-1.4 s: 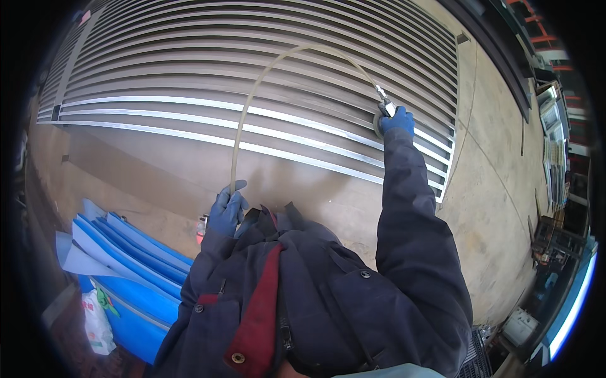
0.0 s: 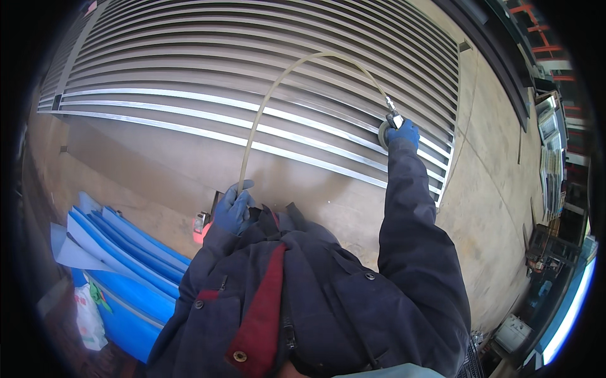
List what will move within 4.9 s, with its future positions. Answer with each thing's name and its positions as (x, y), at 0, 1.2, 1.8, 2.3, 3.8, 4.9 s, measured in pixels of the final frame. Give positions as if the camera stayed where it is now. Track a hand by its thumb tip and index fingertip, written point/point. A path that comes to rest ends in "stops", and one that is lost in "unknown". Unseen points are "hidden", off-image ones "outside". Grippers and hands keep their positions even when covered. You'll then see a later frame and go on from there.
pneumatic disc sander: (393, 125) (399, 127) (298, 78) (381, 110) (392, 120) (353, 101)
translucent yellowish air hose: (279, 79) (288, 80) (163, 80) (265, 64) (273, 74) (216, 68)
left hand: (244, 192)/(250, 184) (245, 188)/(252, 179) (213, 196)/(219, 189) (241, 194)/(246, 184) (242, 198)/(245, 184) (227, 196)/(230, 183)
right hand: (390, 128)/(402, 125) (396, 129)/(408, 125) (299, 84)/(309, 72) (379, 109)/(391, 108) (389, 121)/(401, 116) (351, 105)/(363, 96)

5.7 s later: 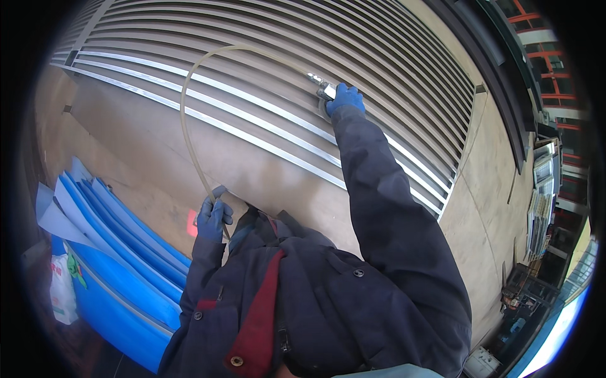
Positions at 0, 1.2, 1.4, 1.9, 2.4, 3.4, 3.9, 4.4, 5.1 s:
pneumatic disc sander: (328, 95) (338, 101) (306, 88) (398, 143) (351, 125) (376, 144) (307, 110) (379, 145) (330, 116)
translucent yellowish air hose: (191, 72) (204, 66) (172, 70) (298, 75) (222, 61) (269, 65) (177, 69) (278, 64) (189, 74)
left hand: (218, 200)/(222, 189) (222, 195)/(226, 184) (215, 195)/(220, 184) (256, 191)/(260, 180) (233, 188)/(238, 178) (249, 195)/(254, 184) (224, 195)/(230, 184) (253, 191)/(259, 181) (226, 194)/(232, 184)
right hand: (331, 99)/(339, 92) (338, 104)/(349, 99) (309, 97)/(319, 85) (395, 146)/(407, 145) (349, 128)/(363, 124) (375, 147)/(386, 144) (311, 120)/(322, 108) (376, 147)/(390, 144) (330, 121)/(342, 111)

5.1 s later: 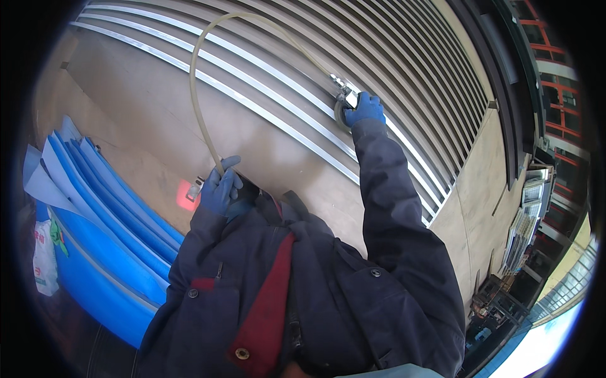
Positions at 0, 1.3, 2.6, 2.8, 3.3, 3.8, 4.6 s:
pneumatic disc sander: (347, 102) (341, 92) (393, 126) (400, 129) (401, 133) (382, 109) (368, 93)
translucent yellowish air hose: (205, 32) (213, 17) (296, 24) (299, 32) (304, 36) (271, 18) (242, 19)
left hand: (229, 170)/(236, 158) (222, 162)/(230, 154) (248, 149)/(255, 141) (246, 146)/(254, 140) (251, 147)/(258, 140) (238, 147)/(247, 139) (226, 148)/(236, 140)
right hand: (347, 106)/(360, 99) (340, 101)/(354, 95) (391, 131)/(402, 128) (396, 131)/(406, 129) (395, 133)/(406, 133) (378, 112)/(390, 109) (360, 92)/(376, 92)

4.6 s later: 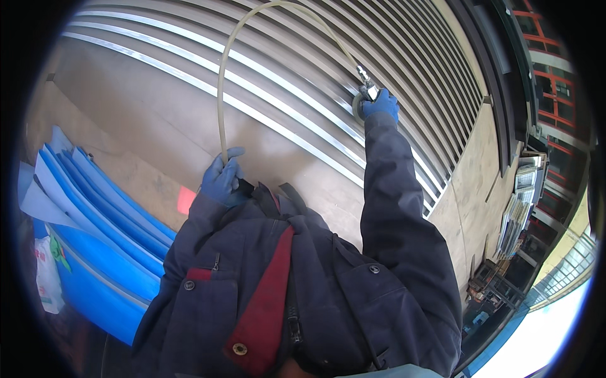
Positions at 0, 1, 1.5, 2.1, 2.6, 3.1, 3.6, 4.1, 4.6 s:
pneumatic disc sander: (368, 96) (387, 119) (336, 79) (362, 104) (331, 76) (346, 77) (348, 87) (313, 63) (325, 65)
translucent yellowish air hose: (241, 24) (284, 34) (197, 8) (244, 15) (165, 69) (196, 85) (209, 62) (161, 46) (187, 20)
left hand: (233, 161)/(241, 152) (252, 162)/(258, 153) (212, 148)/(219, 140) (224, 157)/(230, 147) (169, 224)/(169, 212) (196, 229)/(190, 217) (181, 203)/(181, 191) (159, 192)/(162, 180) (166, 173)/(170, 162)
right hand: (361, 96)/(376, 95) (383, 120)/(395, 120) (335, 89)/(349, 79) (360, 110)/(373, 105) (333, 83)/(344, 71) (346, 82)/(356, 70) (346, 91)/(361, 84) (312, 71)/(326, 60) (314, 67)/(335, 64)

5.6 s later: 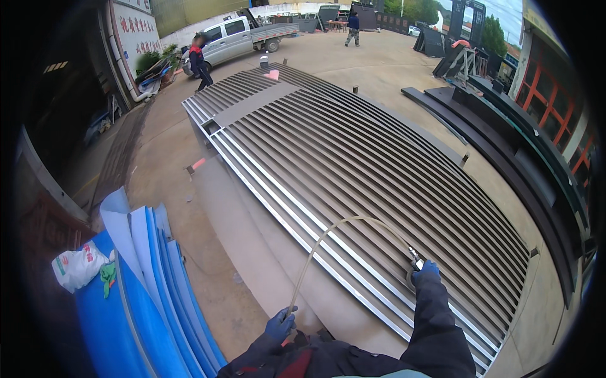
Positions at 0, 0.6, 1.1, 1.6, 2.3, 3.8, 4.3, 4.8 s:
pneumatic disc sander: (417, 267) (416, 271) (434, 291) (384, 249) (432, 289) (385, 249) (410, 269) (403, 260)
translucent yellowish air hose: (336, 224) (331, 218) (350, 237) (294, 209) (347, 238) (287, 213) (313, 223) (303, 220)
left hand: (293, 315)/(296, 309) (289, 315)/(292, 308) (294, 320)/(298, 314) (280, 316)/(284, 312) (296, 318)/(301, 314) (280, 318)/(284, 313) (288, 317)/(292, 313) (286, 318)/(290, 314)
right hand: (413, 268)/(426, 266) (416, 276)/(424, 269) (431, 294)/(441, 288) (384, 255)/(393, 248) (428, 291)/(438, 286) (384, 255)/(393, 247) (407, 273)/(418, 265) (400, 266)/(411, 256)

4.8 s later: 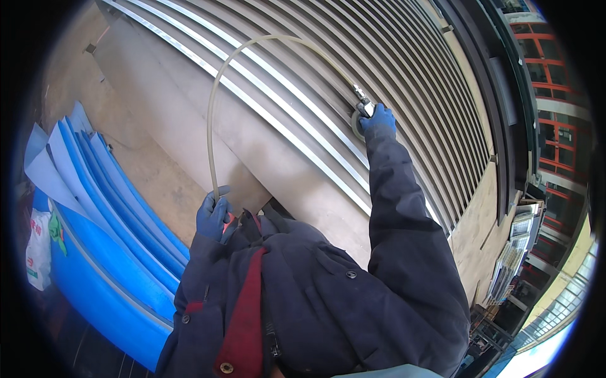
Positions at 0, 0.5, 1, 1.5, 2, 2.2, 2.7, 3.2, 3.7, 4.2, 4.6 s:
pneumatic disc sander: (365, 112) (346, 92) (395, 154) (326, 72) (390, 150) (384, 142) (333, 91) (398, 161) (334, 86) (376, 137) (373, 129)
translucent yellowish air hose: (232, 56) (205, 52) (295, 75) (186, 49) (280, 69) (268, 64) (185, 56) (292, 84) (196, 51) (256, 57) (246, 64)
left hand: (224, 198)/(228, 190) (216, 200)/(219, 191) (235, 198)/(240, 189) (216, 199)/(220, 190) (233, 195)/(237, 186) (232, 197)/(236, 188) (217, 200)/(220, 191) (237, 199)/(242, 191) (222, 200)/(225, 192) (232, 198)/(235, 189) (230, 201)/(235, 191)
right hand: (361, 119)/(376, 110) (343, 98)/(357, 91) (391, 155)/(401, 153) (327, 82)/(339, 73) (384, 153)/(397, 148) (380, 147)/(392, 140) (332, 99)/(345, 89) (391, 163)/(404, 159) (333, 95)/(345, 87) (372, 141)/(385, 134) (371, 134)/(383, 126)

